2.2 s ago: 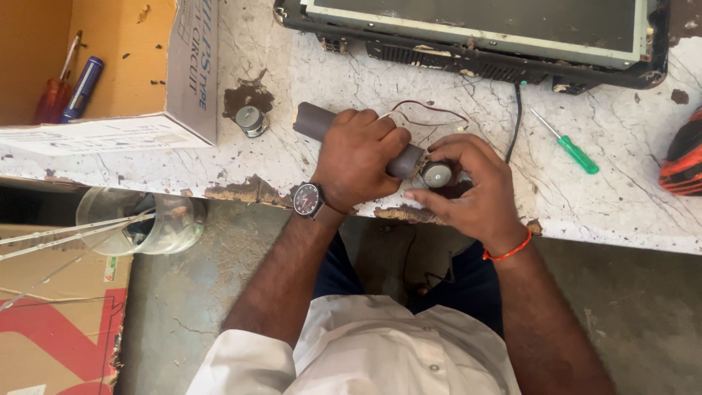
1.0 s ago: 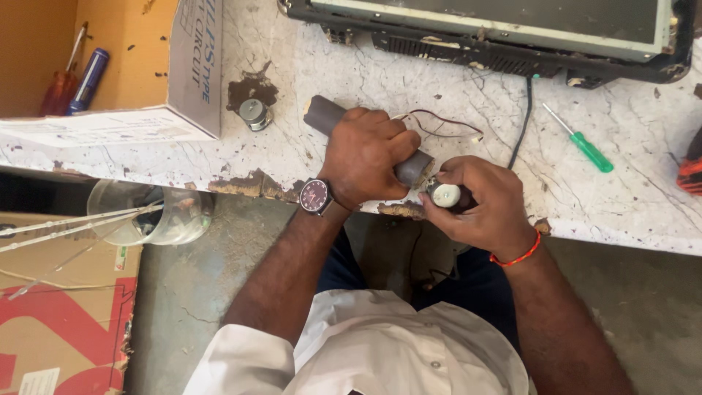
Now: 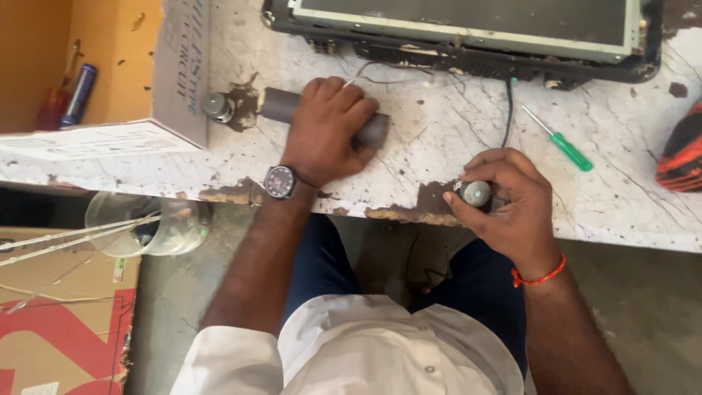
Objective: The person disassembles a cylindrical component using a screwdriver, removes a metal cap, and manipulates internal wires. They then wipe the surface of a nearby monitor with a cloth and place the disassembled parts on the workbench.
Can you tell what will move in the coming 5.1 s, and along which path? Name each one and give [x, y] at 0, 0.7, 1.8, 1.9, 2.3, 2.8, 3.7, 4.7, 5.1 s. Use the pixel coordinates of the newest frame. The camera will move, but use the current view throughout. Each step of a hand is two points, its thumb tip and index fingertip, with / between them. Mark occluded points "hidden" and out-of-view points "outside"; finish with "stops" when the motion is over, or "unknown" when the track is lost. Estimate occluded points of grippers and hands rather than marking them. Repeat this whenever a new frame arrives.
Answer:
dark gray tube with wires: [325, 117] [333, 108] [331, 112] [331, 112] [331, 112] [331, 112] [331, 112] [345, 154] [349, 174]
small round metal speaker: [475, 194] [437, 163] [399, 190] [387, 188] [286, 162] [289, 159] [258, 156] [263, 150] [265, 147]
left hand: [377, 138]/[372, 108] [395, 148]/[376, 120] [400, 216]/[380, 175] [389, 213]/[369, 175] [304, 175]/[269, 153] [316, 169]/[271, 145] [271, 167]/[244, 141] [329, 189]/[282, 134] [347, 189]/[337, 146]
right hand: [451, 195]/[463, 180] [430, 187]/[431, 150] [421, 186]/[397, 166] [417, 188]/[394, 167] [431, 166]/[427, 144] [426, 172]/[425, 148] [408, 174]/[415, 139] [376, 189]/[397, 150] [359, 219]/[383, 183]

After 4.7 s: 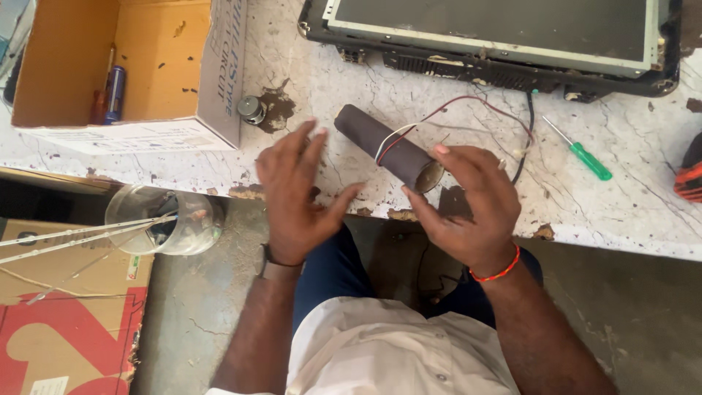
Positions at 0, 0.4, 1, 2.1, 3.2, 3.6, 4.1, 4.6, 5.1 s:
dark gray tube with wires: [388, 148] [390, 167] [399, 161] [409, 163] [451, 171] [463, 174] outside [649, 114] hidden
left hand: [361, 185]/[323, 129] [379, 186]/[377, 142] [387, 177]/[387, 133] [384, 173]/[400, 138] [432, 190]/[437, 139] [426, 192]/[423, 145] [390, 175]/[371, 135] [378, 172]/[352, 136] [331, 163]/[277, 123]
right hand: [410, 186]/[439, 147] [395, 213]/[431, 174] [402, 204]/[451, 161] [446, 200]/[446, 193] [486, 184]/[512, 158] [505, 193]/[531, 159] [655, 150]/outside [631, 170]/[669, 156] [584, 177]/[612, 162]

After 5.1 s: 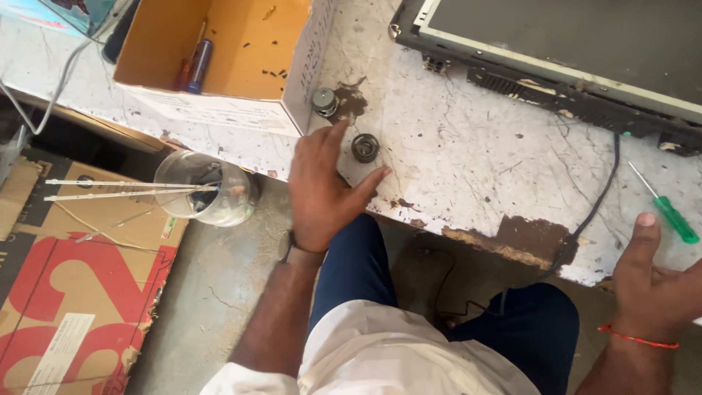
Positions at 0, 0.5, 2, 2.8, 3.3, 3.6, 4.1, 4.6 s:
small round metal speaker: [365, 147] [370, 154] [397, 168] stops
small round metal speaker: [325, 102] [325, 102] [366, 146] stops
left hand: [385, 170]/[342, 120] [389, 164]/[364, 140] [346, 144]/[370, 132] [371, 166]/[374, 130] [401, 194]/[392, 168] [400, 188]/[392, 169] [402, 191]/[393, 168] [402, 221]/[395, 181]
right hand: [648, 234]/[685, 225] [643, 242]/[655, 239] [643, 233]/[680, 221] [645, 237]/[681, 223] [642, 241]/[680, 224] [645, 235]/[678, 225] [645, 237]/[683, 224] [645, 254]/[684, 241]

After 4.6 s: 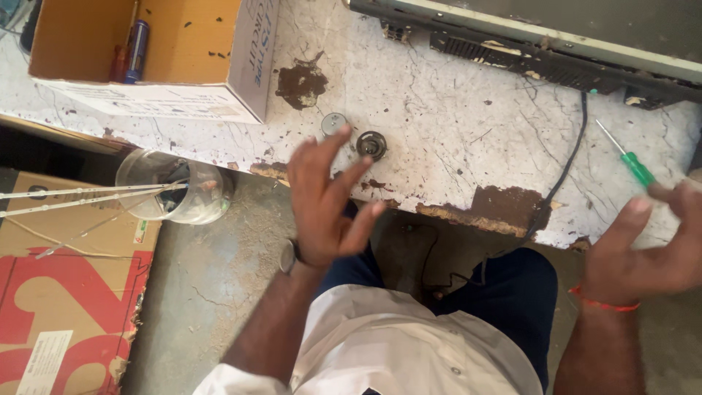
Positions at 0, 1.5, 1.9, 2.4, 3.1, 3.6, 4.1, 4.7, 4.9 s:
teal cloth with striped border: hidden outside outside [628, 268] [627, 283] [625, 280] [648, 277] outside [551, 14]
left hand: [381, 202]/[369, 159] [327, 265]/[324, 219] [402, 323]/[414, 281] [657, 370]/[651, 305] [609, 362]/[636, 323] [620, 315]/[614, 277] [507, 327]/[552, 269] [324, 287]/[330, 264] [312, 272]/[320, 256]
right hand: [632, 209]/[670, 191] outside outside [546, 344]/[580, 305] [562, 325]/[623, 303] [555, 337]/[600, 307] [647, 335]/[698, 270] [437, 2]/outside [591, 36]/outside

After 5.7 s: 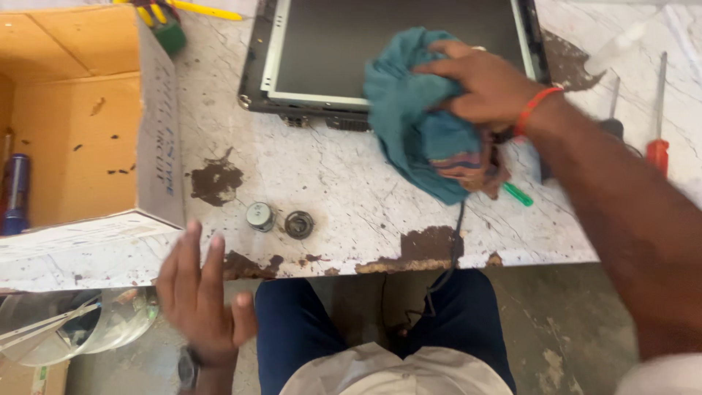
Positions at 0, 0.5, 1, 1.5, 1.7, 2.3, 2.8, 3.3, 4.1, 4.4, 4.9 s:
teal cloth with striped border: [428, 112] [481, 53] [391, 51] [317, 64] [377, 122] [448, 65] [463, 33] [397, 33] [412, 128] [515, 158] [356, 94]
left hand: [239, 286]/[216, 237] [267, 229]/[215, 176] [263, 224]/[212, 178] [255, 218]/[203, 173] [258, 218]/[206, 173] [269, 214]/[210, 170] [270, 216]/[216, 168] [266, 212]/[218, 169] [261, 210]/[213, 169] [260, 209]/[210, 166] [259, 206]/[207, 162]
right hand: [457, 105]/[415, 70] outside [388, 25]/outside [320, 72]/[289, 39] [406, 110]/[352, 110] [430, 23]/[431, 3] outside [385, 24]/outside [456, 124]/[407, 97] [563, 122]/[522, 110] [348, 122]/[341, 66]

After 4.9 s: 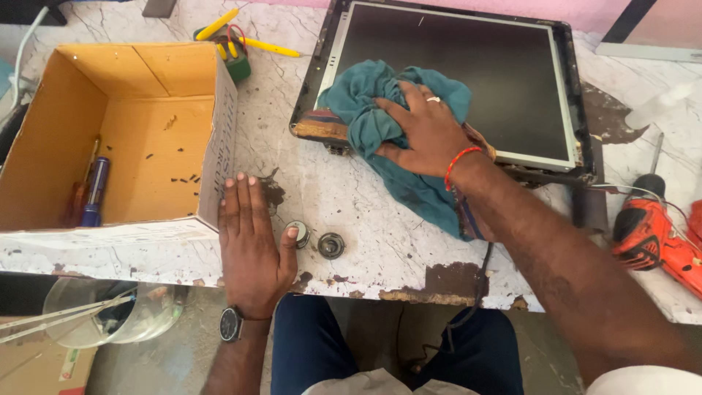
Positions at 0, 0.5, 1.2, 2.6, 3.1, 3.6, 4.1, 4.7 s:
teal cloth with striped border: [389, 126] [535, 162] [392, 79] [387, 143] [453, 138] [654, 281] hidden hidden
left hand: [292, 223]/[250, 179] [296, 225]/[253, 181] [297, 224]/[259, 181] [290, 226]/[257, 183] [294, 232]/[257, 183] [317, 263]/[272, 186] [331, 273]/[284, 213] [300, 246]/[291, 218]
right hand: [380, 151]/[377, 100] [567, 121]/[516, 100] [410, 80]/[393, 50] [417, 168]/[391, 128] [490, 150]/[480, 118] [579, 182]/[583, 158] [493, 254]/[503, 238] [338, 284]/[345, 229]

